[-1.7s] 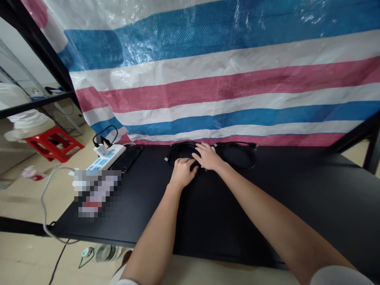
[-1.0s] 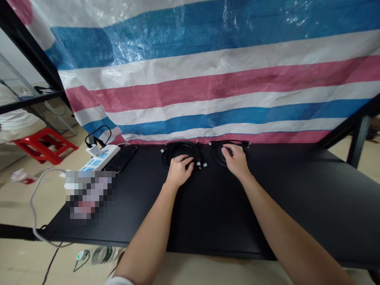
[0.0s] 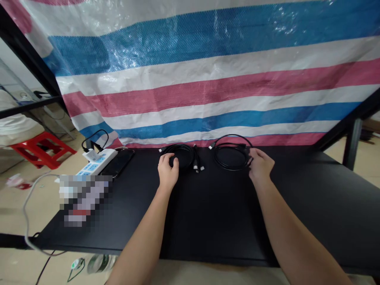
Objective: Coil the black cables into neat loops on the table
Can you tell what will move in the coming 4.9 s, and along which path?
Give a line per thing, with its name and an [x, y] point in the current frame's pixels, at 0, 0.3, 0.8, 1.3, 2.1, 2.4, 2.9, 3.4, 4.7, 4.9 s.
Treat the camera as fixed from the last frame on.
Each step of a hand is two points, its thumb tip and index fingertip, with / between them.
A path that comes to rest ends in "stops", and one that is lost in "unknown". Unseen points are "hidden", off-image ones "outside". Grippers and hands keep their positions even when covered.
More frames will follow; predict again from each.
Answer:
black cable: [229, 154] [230, 152] [218, 152] [190, 166] [203, 158] [209, 157] [209, 148] [208, 144] [208, 161] [206, 162]
left hand: [174, 158]/[175, 154] [193, 166]/[188, 154] [192, 161]/[190, 162] [171, 152]/[165, 170] [174, 150]/[171, 160] [152, 148]/[159, 156] [170, 150]/[169, 151] [167, 153]/[168, 154] [185, 155]/[181, 162] [179, 152]/[178, 164]

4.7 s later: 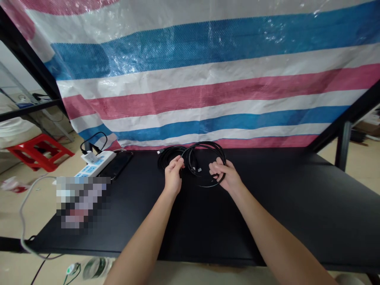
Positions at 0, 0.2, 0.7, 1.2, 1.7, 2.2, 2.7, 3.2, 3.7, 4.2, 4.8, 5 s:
black cable: [205, 162] [202, 163] [203, 159] [193, 159] [174, 156] [173, 158] [189, 161] [220, 156] [219, 158] [222, 157] stops
bundle of coiled black cables: [175, 158] [175, 158] [175, 158] [175, 158] [175, 158] [171, 160] [188, 163] [219, 158] stops
left hand: [182, 157]/[179, 164] [176, 154]/[176, 166] [186, 160]/[183, 169] [180, 156]/[177, 159] [168, 163]/[161, 155] [182, 170]/[177, 165] [170, 166]/[169, 163] [169, 165]/[168, 163] [170, 166]/[169, 165] [176, 172]/[172, 173] [178, 168]/[172, 173] [179, 170]/[178, 173]
right hand: [213, 165]/[224, 169] [212, 165]/[222, 170] [217, 151]/[222, 166] [201, 156]/[204, 166] [185, 152]/[187, 154] [179, 161]/[181, 161] [194, 166]/[198, 170] [230, 158]/[226, 160] [230, 156]/[225, 156] [218, 163]/[213, 163] [219, 164]/[214, 163] [221, 163]/[216, 162]

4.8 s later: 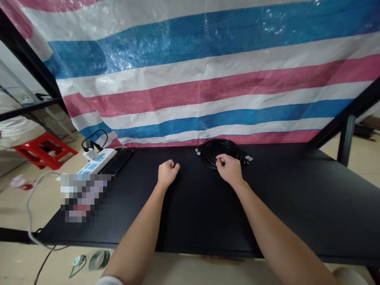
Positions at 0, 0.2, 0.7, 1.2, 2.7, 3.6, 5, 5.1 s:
black cable: [221, 154] [221, 154] [221, 153] [220, 152] [194, 147] [192, 151] [195, 147] [196, 147]
left hand: [177, 165]/[171, 169] [177, 166]/[176, 169] [178, 168]/[180, 169] [179, 168]/[181, 170] [153, 148]/[157, 161] [156, 148]/[159, 162] [142, 149]/[150, 161] [144, 148]/[151, 161]
right hand: [217, 160]/[213, 159] [219, 159]/[215, 158] [240, 152]/[241, 153] [237, 151]/[236, 154] [239, 151]/[237, 152] [239, 148]/[243, 150] [246, 139]/[245, 151] [255, 138]/[248, 151]

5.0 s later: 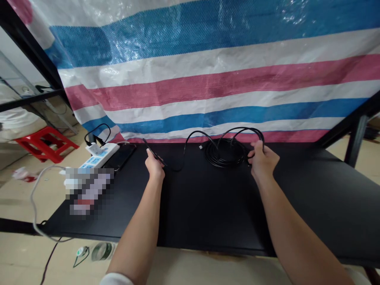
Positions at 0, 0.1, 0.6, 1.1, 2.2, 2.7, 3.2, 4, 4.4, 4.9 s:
black cable: [201, 143] [201, 143] [218, 143] [216, 148] [202, 159] [184, 162] [170, 155] [176, 154] stops
left hand: [146, 145]/[154, 157] [148, 144]/[156, 157] [155, 141]/[161, 157] [180, 150]/[180, 164] [186, 152]/[185, 146] [171, 157]/[173, 150] [181, 163]/[182, 161] [179, 163]/[184, 160] [179, 166]/[186, 163] [180, 160]/[181, 158]
right hand: [255, 136]/[252, 149] [264, 136]/[255, 150] [238, 144]/[248, 151] [225, 149]/[231, 157] [211, 153]/[213, 157] [198, 163]/[199, 159] [190, 155]/[190, 151] [239, 150]/[236, 151] [235, 154]/[240, 157] [241, 148]/[243, 152]

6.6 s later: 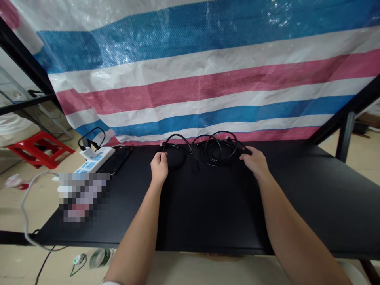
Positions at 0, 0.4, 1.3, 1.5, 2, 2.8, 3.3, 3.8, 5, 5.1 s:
black cable: [205, 147] [199, 145] [203, 148] [208, 142] [209, 148] [208, 154] [198, 153] [169, 151] [171, 154] [171, 154]
left hand: [164, 153]/[167, 156] [152, 152]/[151, 155] [158, 152]/[158, 152] [161, 149]/[161, 152] [177, 150]/[176, 159] [193, 163]/[192, 165] [184, 156]/[178, 154] [158, 158]/[159, 154] [178, 169]/[184, 164] [178, 168]/[183, 165]
right hand: [239, 155]/[240, 149] [247, 145]/[247, 145] [232, 144]/[233, 150] [222, 149]/[236, 148] [233, 141]/[228, 154] [223, 147]/[230, 162] [206, 153]/[208, 157] [178, 150]/[179, 154] [232, 149]/[229, 150] [239, 150]/[238, 151]

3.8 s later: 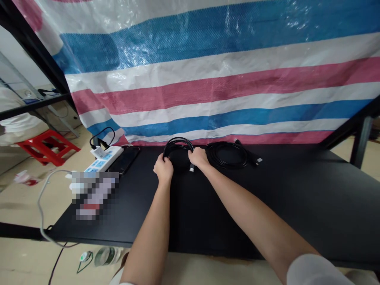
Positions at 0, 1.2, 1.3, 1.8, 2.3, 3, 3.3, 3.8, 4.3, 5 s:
black cable: [229, 154] [229, 154] [229, 154] [228, 153] [228, 143] [214, 149] [204, 148] [206, 148] [211, 149] [210, 147]
left hand: [167, 158]/[168, 154] [188, 170]/[194, 165] [187, 169]/[193, 166] [188, 164]/[189, 160] [194, 161]/[190, 152] [182, 153]/[184, 158] [166, 147]/[170, 158] [175, 147]/[178, 158] [161, 149]/[165, 156] [162, 152]/[167, 158]
right hand: [187, 151]/[187, 154] [243, 151]/[240, 152] [250, 152]/[249, 153] [243, 154]/[246, 158] [246, 151]/[246, 151] [255, 151]/[251, 150] [258, 153]/[256, 151] [248, 159]/[248, 157] [269, 151]/[272, 151] [235, 153]/[250, 151]

